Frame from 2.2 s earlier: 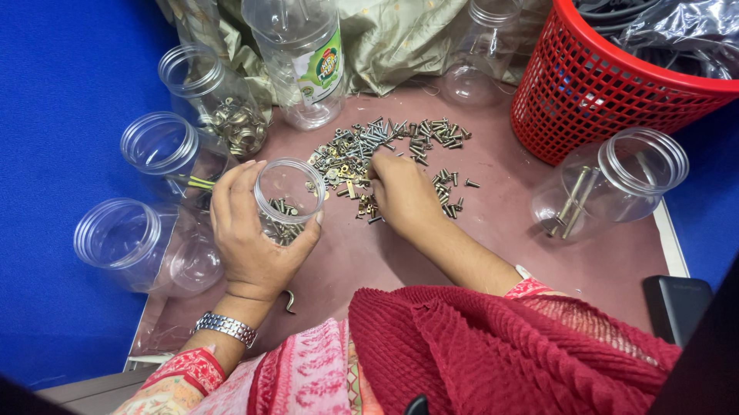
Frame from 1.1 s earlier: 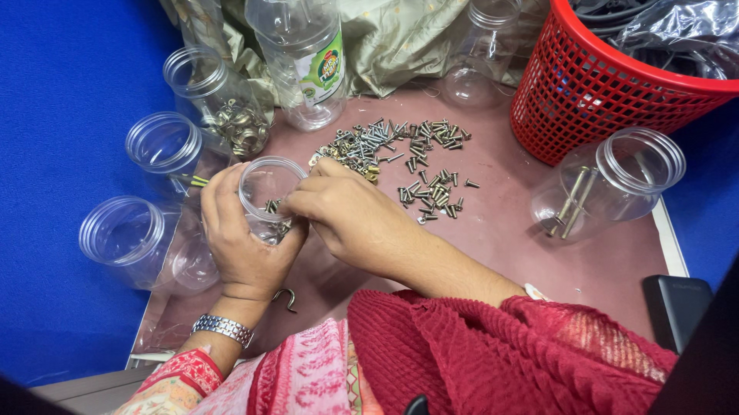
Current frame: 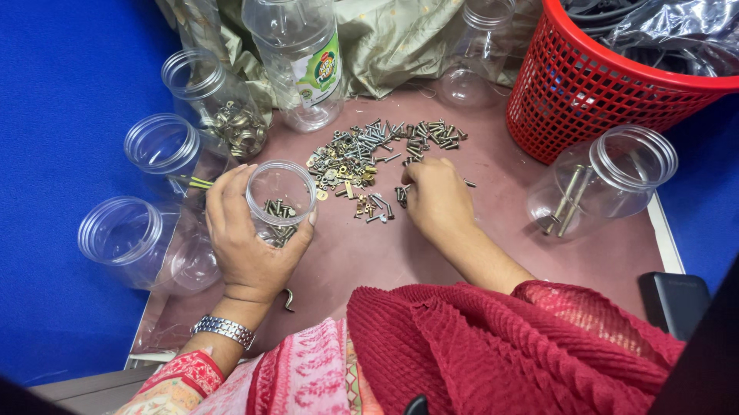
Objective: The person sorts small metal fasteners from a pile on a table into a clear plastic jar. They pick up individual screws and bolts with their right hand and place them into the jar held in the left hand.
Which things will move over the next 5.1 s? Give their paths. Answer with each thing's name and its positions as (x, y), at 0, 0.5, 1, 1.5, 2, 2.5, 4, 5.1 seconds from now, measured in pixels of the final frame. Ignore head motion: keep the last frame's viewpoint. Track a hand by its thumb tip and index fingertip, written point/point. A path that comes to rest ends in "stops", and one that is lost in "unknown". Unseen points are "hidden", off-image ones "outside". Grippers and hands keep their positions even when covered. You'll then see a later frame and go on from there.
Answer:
clear plastic jar of short screws: (279, 205) (287, 205) (296, 206) (294, 207) (284, 209) (279, 209) (272, 202) (283, 203)
left hand: (311, 213)/(249, 166) (315, 217)/(259, 166) (324, 219)/(271, 167) (322, 221)/(265, 168) (313, 224)/(259, 171) (311, 221)/(255, 170) (307, 210)/(243, 167) (315, 214)/(256, 165)
right hand: (417, 187)/(407, 183) (394, 211)/(398, 207) (398, 213)/(392, 207) (330, 171)/(335, 158) (292, 215)/(281, 209) (305, 208)/(284, 197) (360, 230)/(351, 221) (409, 184)/(402, 174)

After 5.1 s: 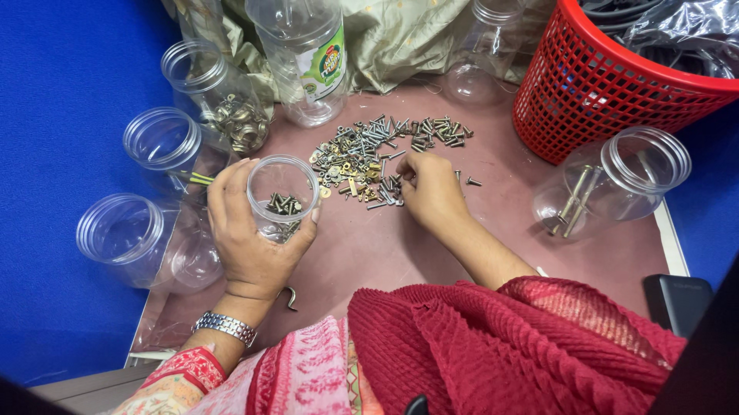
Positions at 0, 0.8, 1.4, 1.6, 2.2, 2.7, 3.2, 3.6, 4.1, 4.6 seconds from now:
right hand: (409, 181)/(402, 170) (397, 182)/(390, 170) (302, 183)/(313, 168) (299, 196)/(307, 183) (294, 205)/(300, 198) (386, 163)/(382, 154) (406, 197)/(395, 191) (393, 190)/(393, 184) (313, 183)/(308, 166) (292, 219)/(285, 208)

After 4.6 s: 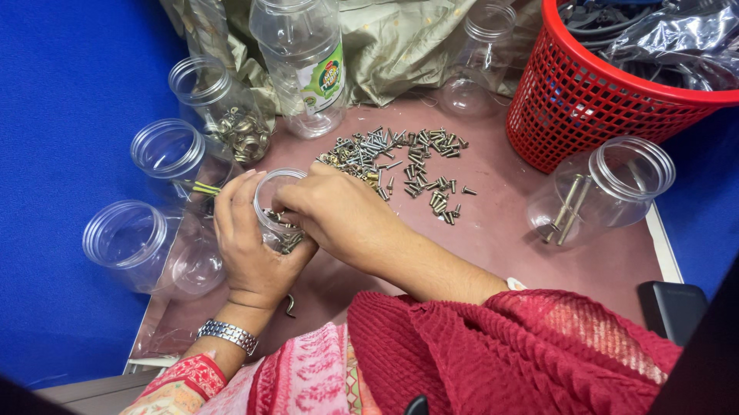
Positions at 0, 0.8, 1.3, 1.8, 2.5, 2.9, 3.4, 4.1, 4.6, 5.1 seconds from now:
clear plastic jar of short screws: (283, 211) (280, 209) (284, 208) (289, 206) (288, 207) (287, 208) (282, 209) (275, 203) (281, 206) (279, 193)
left hand: (315, 227)/(258, 174) (314, 223)/(254, 171) (314, 219)/(255, 171) (317, 218)/(261, 169) (316, 220)/(259, 170) (317, 222)/(260, 170) (316, 222)/(256, 172) (310, 224)/(252, 166) (305, 225)/(259, 166) (307, 212)/(256, 154)
right hand: (295, 222)/(288, 211) (304, 214)/(292, 198) (381, 163)/(376, 158) (392, 187)/(390, 183) (366, 186)/(366, 169) (312, 191)/(311, 172) (280, 227)/(291, 226) (274, 233)/(273, 223) (318, 205)/(307, 191) (403, 197)/(398, 189)

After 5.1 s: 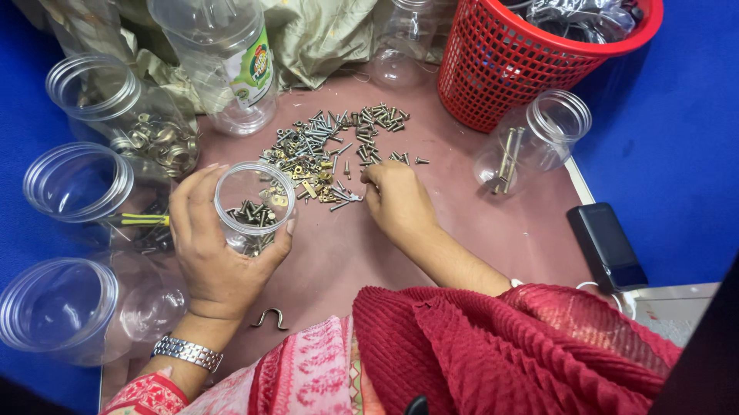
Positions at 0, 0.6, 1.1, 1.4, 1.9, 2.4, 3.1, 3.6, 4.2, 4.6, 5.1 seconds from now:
clear plastic jar of short screws: (254, 207) (262, 202) (265, 202) (258, 210) (260, 213) (270, 207) (266, 206) (258, 206) (261, 207) (259, 208) (255, 213)
left hand: (287, 222)/(221, 169) (292, 219)/(230, 163) (296, 219)/(237, 161) (292, 229)/(231, 169) (288, 227)/(239, 157) (305, 217)/(256, 167) (308, 216)/(252, 169) (303, 215)/(244, 169) (307, 215)/(247, 170) (299, 218)/(243, 169) (293, 225)/(243, 175)
right hand: (373, 187)/(366, 180) (370, 179)/(366, 176) (282, 175)/(264, 148) (263, 220)/(251, 192) (262, 243)/(252, 225) (300, 185)/(292, 172) (386, 169)/(382, 165) (380, 176)/(377, 170) (358, 179)/(357, 172) (270, 181)/(272, 156) (266, 236)/(262, 226)

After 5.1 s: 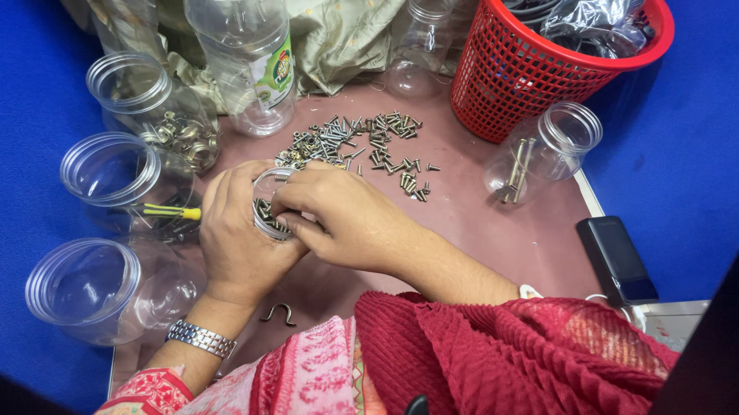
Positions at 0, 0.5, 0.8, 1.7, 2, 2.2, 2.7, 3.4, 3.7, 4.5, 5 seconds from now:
right hand: (289, 226)/(285, 217) (288, 198)/(292, 188) (351, 154)/(358, 156) (380, 185)/(378, 185) (381, 192)/(376, 190) (358, 172)/(359, 165) (310, 193)/(309, 173) (308, 240)/(292, 231) (336, 187)/(325, 174) (382, 193)/(368, 166) (392, 177)/(379, 168)

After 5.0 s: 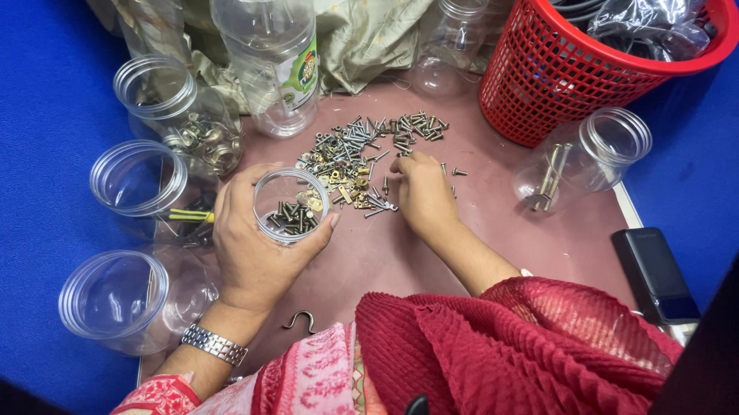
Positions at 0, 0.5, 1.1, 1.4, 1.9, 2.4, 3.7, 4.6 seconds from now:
small cluster of dark screws: (440, 187) (440, 187) (440, 187) (440, 187) (429, 173) (421, 163) (384, 186) (384, 186)
right hand: (409, 179)/(396, 169) (390, 198)/(394, 186) (319, 208)/(305, 201) (315, 206)/(301, 194) (390, 191)/(389, 178) (397, 208)/(419, 167) (421, 197)/(414, 193) (305, 228)/(293, 218)

